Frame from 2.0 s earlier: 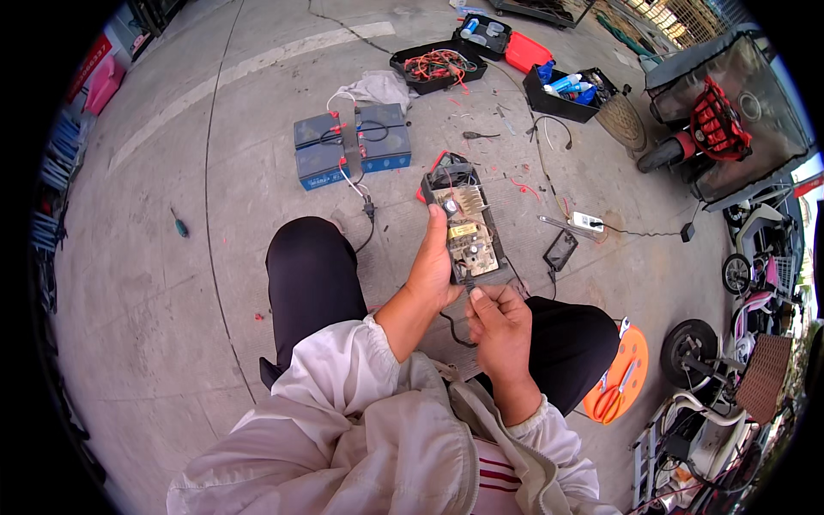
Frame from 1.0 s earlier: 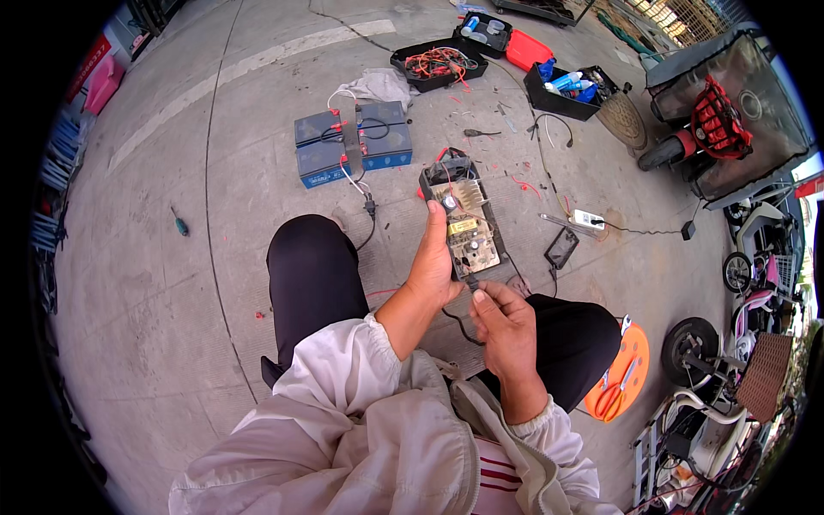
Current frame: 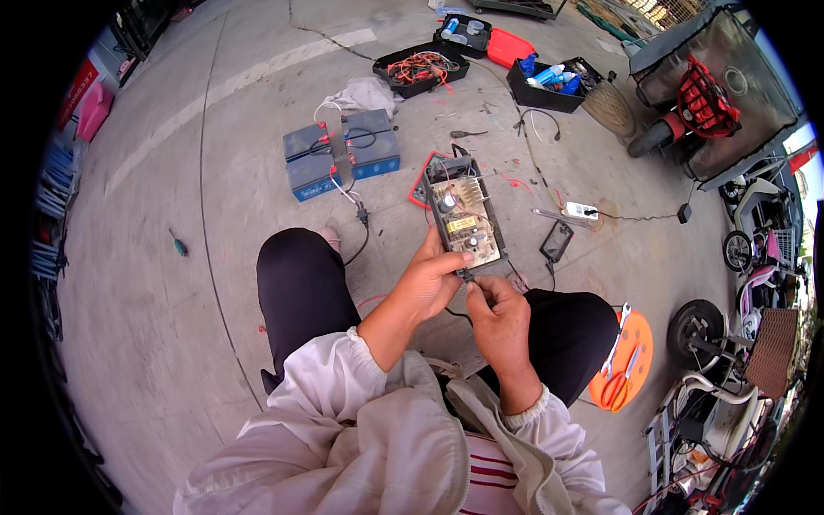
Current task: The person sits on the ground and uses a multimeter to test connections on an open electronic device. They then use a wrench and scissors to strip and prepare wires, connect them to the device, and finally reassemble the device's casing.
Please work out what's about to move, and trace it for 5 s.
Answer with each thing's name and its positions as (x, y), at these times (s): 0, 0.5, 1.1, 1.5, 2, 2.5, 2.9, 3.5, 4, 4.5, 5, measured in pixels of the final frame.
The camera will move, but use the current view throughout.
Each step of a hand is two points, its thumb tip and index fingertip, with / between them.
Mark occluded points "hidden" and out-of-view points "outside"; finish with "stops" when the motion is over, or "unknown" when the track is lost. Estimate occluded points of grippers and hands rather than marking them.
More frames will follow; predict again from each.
black charger base with circuit board and cords: (465, 216) (462, 218) (469, 222) (470, 218) (479, 222) (471, 224) (469, 225) (469, 235) (469, 237) (458, 222) (426, 176)
left hand: (465, 247)/(466, 214) (463, 264)/(460, 220) (445, 262)/(453, 222) (418, 243)/(450, 226) (439, 253)/(457, 212) (430, 253)/(453, 214) (423, 259)/(445, 209) (426, 268)/(448, 214) (418, 272)/(442, 215) (423, 256)/(440, 209) (408, 211)/(410, 189)
right hand: (471, 289)/(473, 283) (462, 292)/(463, 286) (517, 280)/(489, 283) (548, 245)/(511, 245) (545, 190)/(517, 199) (528, 193)/(504, 181) (537, 188)/(505, 179) (525, 198)/(503, 193) (540, 195)/(510, 192) (575, 183)/(546, 180) (610, 240)/(606, 246)

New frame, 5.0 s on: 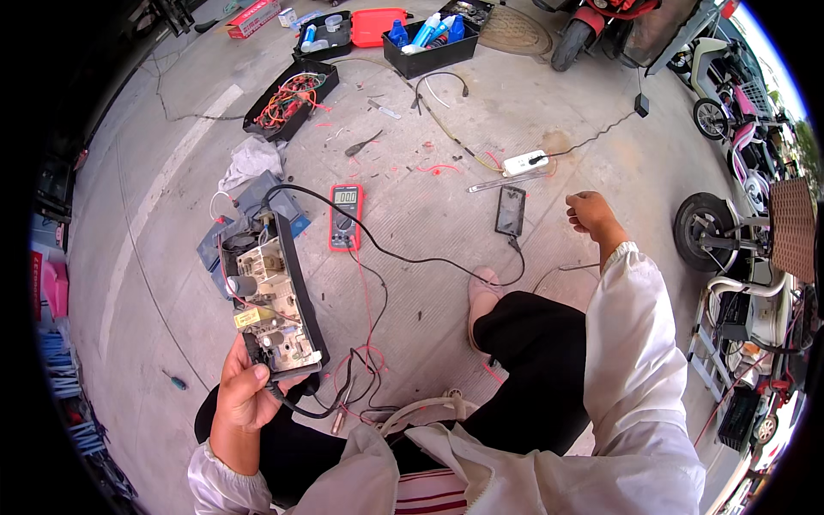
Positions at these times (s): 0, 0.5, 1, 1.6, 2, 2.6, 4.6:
black charger base with circuit board and cords: (273, 299) (286, 281) (318, 260) (345, 275) (335, 271) stops
black plastic charger cover: (510, 211) (511, 215) (514, 205) (457, 294) (352, 268) (349, 260) (355, 244)
left hand: (264, 367)/(273, 312) (287, 327)/(294, 307) (331, 322)/(324, 276) (382, 328)/(352, 282) (380, 314)/(347, 273) (381, 318)/(350, 270) (372, 320)/(353, 269)
right hand: (566, 196)/(565, 203) (495, 234)/(531, 230) (531, 197)/(555, 175) (387, 238)/(411, 202) (275, 263)/(313, 180) (281, 252)/(318, 177) (322, 272)/(368, 190)

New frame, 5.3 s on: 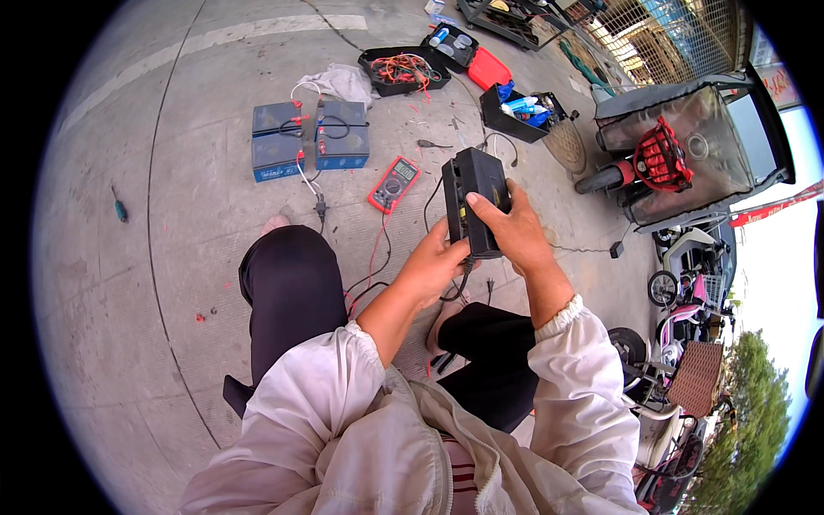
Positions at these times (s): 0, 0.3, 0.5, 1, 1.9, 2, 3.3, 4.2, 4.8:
black charger base with circuit board and cords: (456, 209) (443, 199) (444, 197) (457, 209) (404, 304) (406, 304) (426, 312) stops
black plastic charger cover: (483, 201) (472, 192) (475, 190) (479, 192) (392, 283) (395, 283) (419, 301) (405, 299) (406, 300)
left hand: (474, 238)/(471, 220) (468, 227)/(465, 210) (469, 226)/(466, 209) (468, 238)/(473, 213) (396, 330)/(401, 324) (397, 335)/(403, 331) (371, 328)/(416, 266) (378, 331)/(421, 268) (380, 333)/(422, 268)
right hand: (474, 196)/(507, 188) (515, 199)/(525, 195) (498, 260)/(495, 258) (453, 271)/(513, 242) (415, 339)/(448, 283) (414, 339)/(447, 283) (456, 346)/(457, 335) stops

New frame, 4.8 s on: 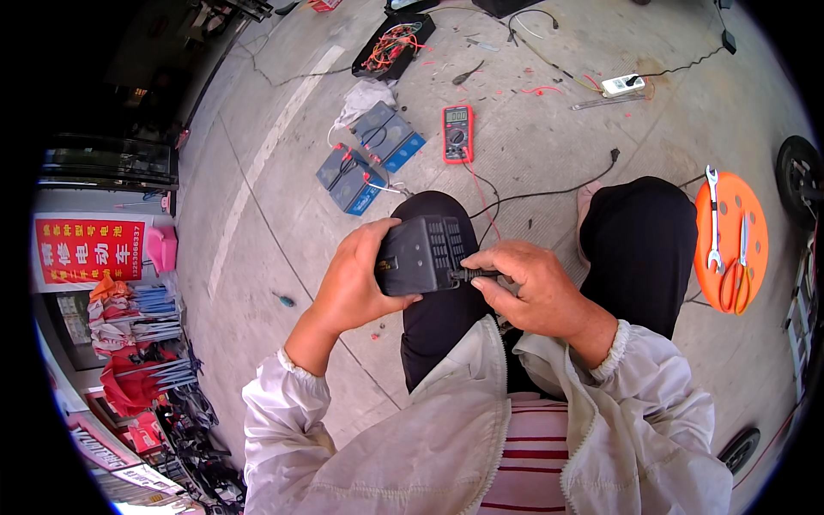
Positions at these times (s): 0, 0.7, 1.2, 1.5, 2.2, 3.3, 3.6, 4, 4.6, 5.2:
black charger base with circuit board and cords: (433, 259) (436, 260) (440, 260) (446, 259) (447, 255) (428, 164) (429, 175) (420, 178) (424, 183) (426, 185)
black plastic charger cover: (413, 256) (417, 258) (425, 257) (432, 256) (431, 249) (400, 157) (405, 178) (399, 182) (401, 186) (402, 188)
left hand: (413, 296)/(399, 222) (415, 296)/(405, 221) (414, 297)/(414, 216) (413, 302)/(431, 212) (413, 288)/(418, 201) (377, 144)/(418, 140) (373, 156)/(426, 162) (365, 160)/(420, 167) (367, 166)/(424, 169) (375, 165)/(427, 176)
right hand: (478, 284)/(474, 265) (478, 283)/(473, 271) (485, 278)/(486, 272) (491, 276)/(490, 269) (491, 254)/(495, 243) (419, 131)/(459, 128) (452, 75)/(440, 104) (430, 93)/(436, 118) (436, 90)/(443, 117) (437, 98)/(449, 118)

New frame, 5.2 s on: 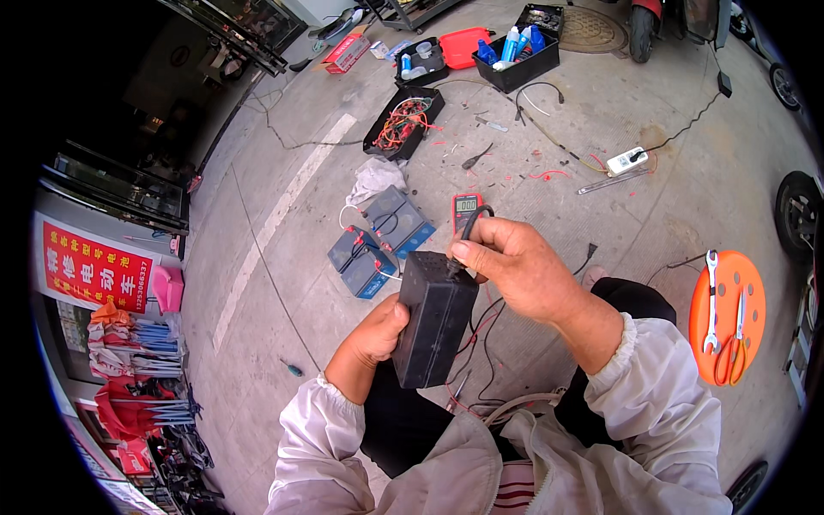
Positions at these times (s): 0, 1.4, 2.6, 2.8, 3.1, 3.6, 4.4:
black charger base with circuit board and cords: (443, 323) (448, 324) (401, 302) (377, 328) (389, 360) (400, 352) (407, 345)
black plastic charger cover: (420, 317) (426, 319) (383, 291) (361, 317) (379, 352) (390, 348) (395, 344)
left hand: (396, 305)/(441, 296) (399, 309)/(446, 300) (365, 304)/(398, 262) (347, 327)/(376, 290) (375, 357)/(385, 327) (417, 384)/(361, 313) (408, 379)/(367, 310)
right hand: (456, 248)/(466, 263) (466, 247)/(475, 265) (436, 258)/(442, 261) (417, 287)/(414, 289) (423, 324)/(422, 327) (432, 334)/(429, 334) (455, 327)/(447, 344)

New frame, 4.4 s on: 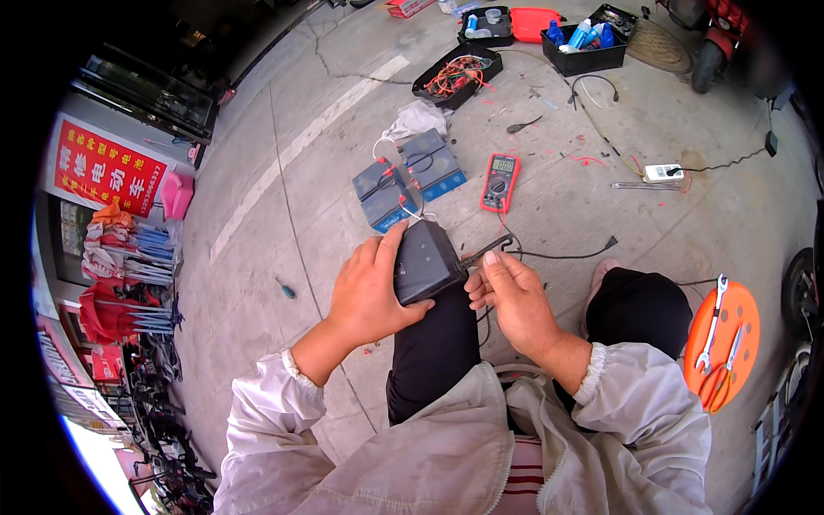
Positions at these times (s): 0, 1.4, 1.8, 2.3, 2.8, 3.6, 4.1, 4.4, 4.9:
left hand: (420, 305)/(401, 222) (417, 305)/(409, 222) (420, 306)/(408, 221) (419, 307)/(408, 222) (419, 307)/(409, 221) (418, 307)/(407, 221) (420, 307)/(412, 221) stops
right hand: (487, 257)/(474, 274) (474, 281)/(468, 270) (482, 282)/(473, 261) (483, 282)/(471, 270) (481, 283)/(469, 269) (473, 283)/(470, 266) (480, 285)/(474, 273) (481, 290)/(476, 269) (462, 298)/(455, 218)

